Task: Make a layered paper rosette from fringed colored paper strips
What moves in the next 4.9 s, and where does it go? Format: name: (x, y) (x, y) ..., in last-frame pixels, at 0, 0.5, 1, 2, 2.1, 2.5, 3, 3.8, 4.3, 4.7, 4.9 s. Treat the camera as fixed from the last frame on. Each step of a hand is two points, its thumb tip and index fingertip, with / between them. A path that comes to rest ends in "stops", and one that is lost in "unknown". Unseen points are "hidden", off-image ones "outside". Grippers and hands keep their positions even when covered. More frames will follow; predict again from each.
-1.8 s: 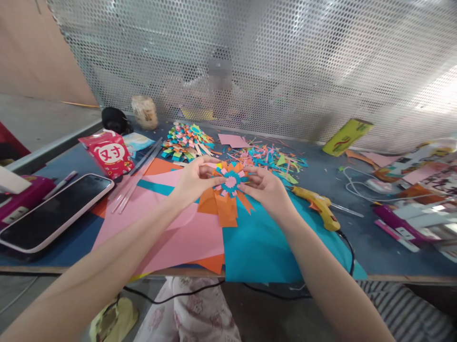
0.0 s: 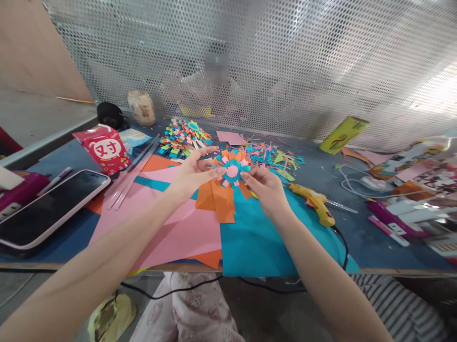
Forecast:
layered paper rosette: (232, 171) (228, 170) (229, 174) (242, 163) (243, 161) (244, 160) (241, 164) (241, 163) (246, 158) (256, 153) (249, 158)
long orange paper strip: (224, 203) (224, 203) (224, 203) (224, 203) (224, 203) (224, 203) (226, 196) (218, 188) (214, 185) (177, 210) (168, 209)
left hand: (228, 170)/(217, 150) (224, 173)/(215, 144) (227, 176)/(218, 144) (219, 164)/(215, 148) (211, 154)/(207, 139) (211, 167)/(207, 155) (221, 197)/(217, 175) (213, 190)/(218, 171) (209, 188)/(212, 171) (191, 180)/(195, 166) (171, 162)/(177, 150)
right hand: (238, 172)/(246, 181) (246, 169)/(250, 164) (237, 176)/(243, 176) (251, 165)/(256, 165) (251, 163)/(256, 164) (251, 162)/(255, 164) (249, 165)/(252, 165) (248, 164)/(252, 166) (255, 158)/(258, 161) (264, 153)/(267, 156) (258, 158)/(261, 160)

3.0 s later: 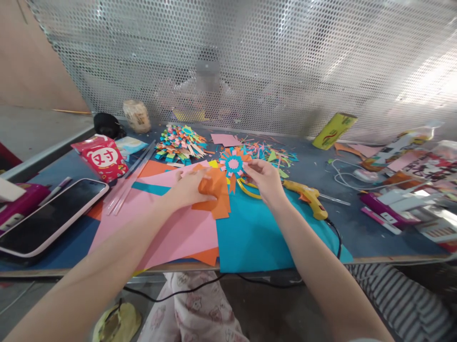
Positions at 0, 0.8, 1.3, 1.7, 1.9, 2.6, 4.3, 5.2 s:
layered paper rosette: (233, 164) (234, 163) (239, 159) (247, 154) (242, 159) (236, 164) (216, 191) (216, 190)
long orange paper strip: (219, 196) (211, 188) (210, 185) (175, 211) (165, 212) stops
left hand: (217, 198)/(213, 177) (209, 191)/(213, 172) (205, 189)/(208, 173) (187, 182)/(190, 169) (167, 166)/(173, 155) (174, 161)/(181, 147) unknown
right hand: (241, 164)/(245, 165) (240, 164)/(244, 165) (247, 158)/(250, 160) (255, 153)/(259, 155) (249, 158)/(253, 159) (244, 162)/(248, 164) (222, 187)/(225, 185) (226, 185)/(224, 180)

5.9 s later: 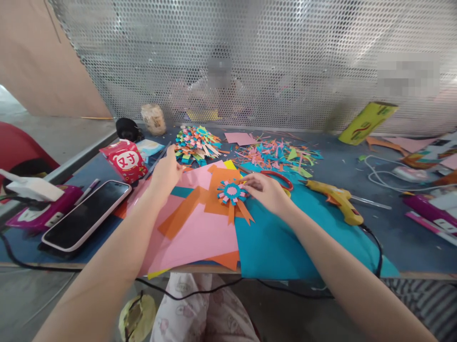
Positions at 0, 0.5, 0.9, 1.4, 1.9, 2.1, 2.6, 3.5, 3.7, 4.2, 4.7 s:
yellow hot glue gun: (339, 198) (339, 198) (339, 198) (339, 198) (365, 182) (379, 173) (288, 175) (289, 179) (287, 179) stops
small pale pink paper strip: hidden (222, 186) (234, 193) (227, 179) (227, 180) (232, 184) (230, 181) stops
left hand: (183, 168)/(174, 145) (233, 180)/(226, 164) (240, 192)/(238, 181) (231, 177)/(227, 178) (229, 178)/(228, 179) (234, 182)/(231, 185) (232, 179)/(230, 183) stops
right hand: (243, 186)/(241, 182) (240, 182)/(238, 183) (243, 183)/(242, 190) (289, 174)/(295, 176) unknown

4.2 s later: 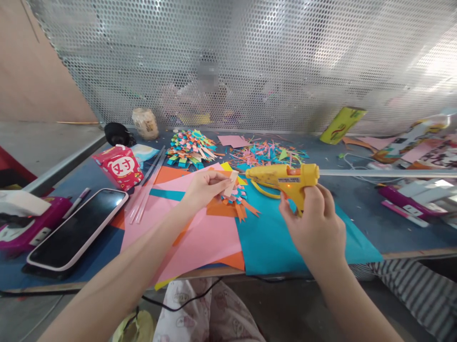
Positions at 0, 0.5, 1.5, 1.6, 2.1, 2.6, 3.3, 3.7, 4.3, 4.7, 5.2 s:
layered paper rosette: (234, 194) (234, 194) (234, 194) (234, 194) (234, 194) (235, 198) (238, 190) (247, 172) stops
yellow hot glue gun: (289, 179) (288, 178) (315, 185) stops
small pale pink paper strip: (231, 183) (231, 182) (225, 172) (227, 170) (218, 162) (228, 173) (233, 179) (220, 170) (231, 171) (230, 170) (223, 183)
left hand: (233, 181)/(232, 185) (233, 180)/(232, 185) (226, 174)/(225, 173) (226, 172)/(225, 171) (216, 164)/(217, 162) (224, 174)/(226, 174) (234, 180)/(230, 181) (222, 172)/(218, 173) (229, 177)/(229, 177) (232, 176)/(231, 177) (230, 175)/(231, 171)
right hand: (285, 196)/(296, 185) (284, 194)/(295, 185) (309, 182)/(324, 183) (304, 178)/(312, 180) (260, 174)/(254, 176) (241, 187)/(231, 184) (241, 188)/(237, 172) (249, 171)/(250, 161) (251, 167)/(250, 157) (251, 166)/(251, 157) (248, 168)/(249, 159)

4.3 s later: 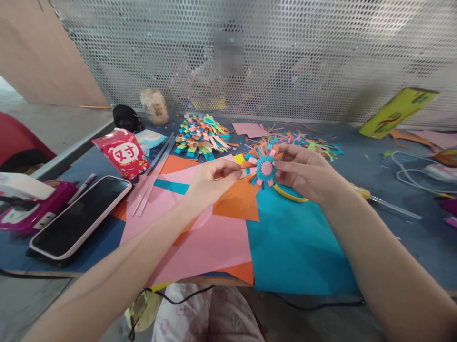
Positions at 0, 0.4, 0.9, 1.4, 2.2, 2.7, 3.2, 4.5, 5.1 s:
layered paper rosette: (266, 168) (266, 168) (263, 169) (261, 169) (258, 169) (260, 163) (248, 185) (242, 165) (235, 163)
yellow hot glue gun: (359, 192) (359, 192) (359, 192) (359, 192) (359, 192) (359, 192) (359, 192) (352, 193) (394, 179)
small pale pink paper strip: (245, 166) (244, 165) (234, 180) (241, 175) (235, 170) (229, 164) hidden (249, 187) (245, 181)
left hand: (242, 173)/(242, 173) (245, 173)/(244, 174) (243, 171)/(245, 166) (246, 171)/(245, 166) (243, 165)/(241, 161) (224, 153)/(226, 156) unknown
right hand: (271, 163)/(271, 150) (271, 161)/(272, 150) (267, 165)/(269, 152) (265, 165)/(268, 152) (262, 165)/(264, 151) (267, 161)/(274, 148) (268, 193)/(265, 203) (328, 190)/(365, 209) (361, 184)/(393, 197)

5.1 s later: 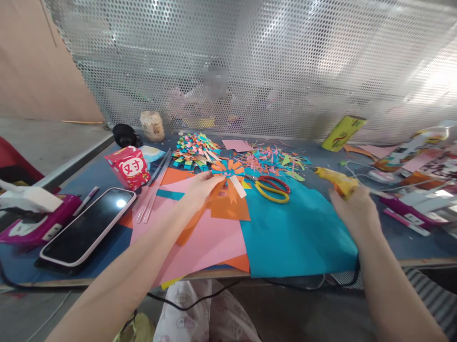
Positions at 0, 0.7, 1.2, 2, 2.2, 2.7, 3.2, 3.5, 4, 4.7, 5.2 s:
layered paper rosette: (229, 173) (232, 176) (232, 175) (231, 175) (231, 175) (228, 173) (235, 170) (238, 172) (244, 175) stops
yellow hot glue gun: (343, 181) (283, 179) (284, 179) (280, 181) (275, 180) (281, 189) (330, 196) stops
small pale pink paper strip: (238, 187) (241, 193) (241, 192) (239, 192) (240, 193) (237, 188) (241, 187) (245, 190) (249, 193) (250, 192) (248, 189)
left hand: (226, 177)/(228, 176) (229, 180)/(229, 179) (227, 180)/(228, 179) (227, 179)/(227, 179) (226, 179)/(227, 178) (226, 178)/(225, 177) (235, 175)/(230, 176) (238, 178)/(233, 178) (243, 179)/(239, 180) (244, 181)/(241, 178) (238, 180)/(236, 182)
right hand: (324, 187)/(345, 195) (283, 195)/(291, 178) (285, 194)/(290, 179) (287, 196)/(289, 186) (286, 197)/(284, 187) (293, 205)/(293, 199) (318, 189)/(333, 197) (270, 197)/(274, 201) (251, 196)/(256, 209) (247, 196)/(258, 214) (247, 193)/(256, 209)

